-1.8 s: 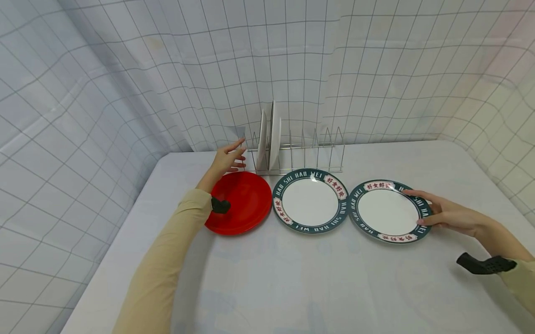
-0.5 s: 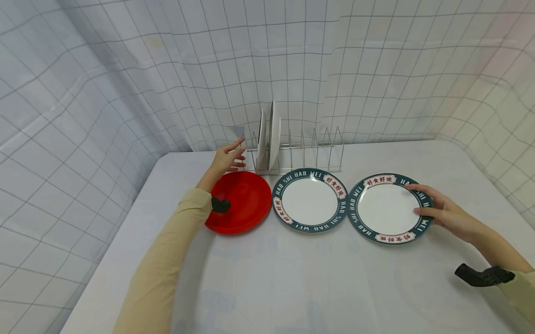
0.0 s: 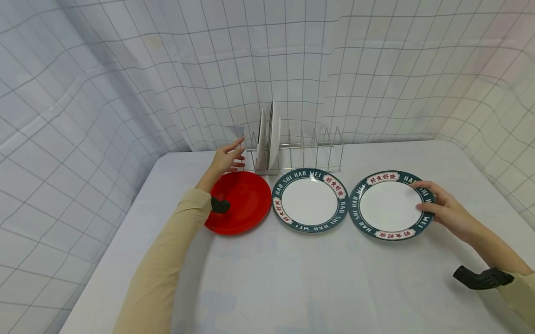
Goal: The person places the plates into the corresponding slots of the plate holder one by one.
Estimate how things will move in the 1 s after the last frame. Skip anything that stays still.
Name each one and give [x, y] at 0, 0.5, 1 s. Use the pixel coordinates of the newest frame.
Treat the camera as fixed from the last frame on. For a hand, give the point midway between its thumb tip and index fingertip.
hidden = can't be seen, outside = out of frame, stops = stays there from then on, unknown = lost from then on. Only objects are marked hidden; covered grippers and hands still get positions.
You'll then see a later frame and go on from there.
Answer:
white plate with green lettered rim: [390, 206] [395, 196] [388, 188]
right hand: [401, 194] [406, 186] [398, 176]

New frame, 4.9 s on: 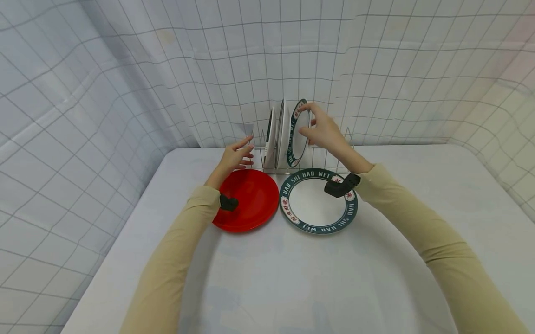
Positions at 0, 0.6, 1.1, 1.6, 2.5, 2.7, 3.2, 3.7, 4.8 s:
right hand: [291, 119] [287, 123] [284, 125] [283, 125] [309, 138] [317, 145] [329, 165] [337, 184] [332, 192]

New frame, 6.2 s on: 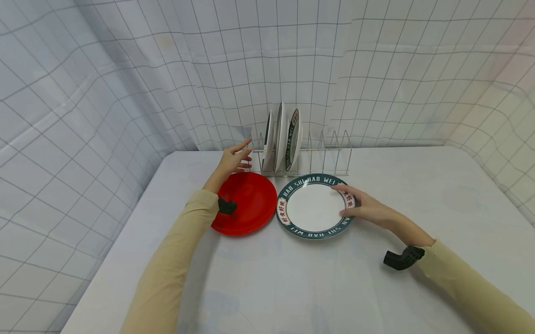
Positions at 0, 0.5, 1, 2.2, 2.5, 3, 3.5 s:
white plate with green lettered rim: [316, 206] [317, 207] [327, 206] [349, 188] [354, 179] [355, 162] [345, 147]
right hand: [326, 200] [330, 199] [341, 194] [364, 173] [368, 165] [369, 149] [356, 134]

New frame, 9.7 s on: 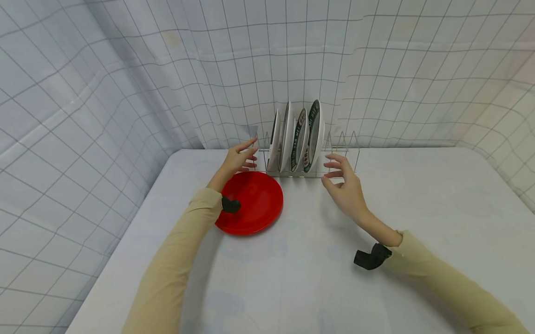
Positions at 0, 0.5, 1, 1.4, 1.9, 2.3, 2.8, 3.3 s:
red plate: [249, 203] [249, 203] [249, 203] [249, 203] [250, 203] [257, 207] [269, 210] [279, 210]
right hand: [315, 166] [295, 185] [279, 189] [270, 190] [266, 194] [273, 197] [282, 203] [290, 200]

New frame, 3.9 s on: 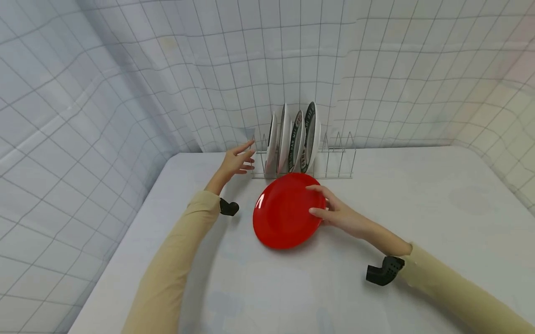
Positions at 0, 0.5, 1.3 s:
red plate: [289, 211] [306, 213] [336, 207]
right hand: [300, 200] [318, 198] [351, 193]

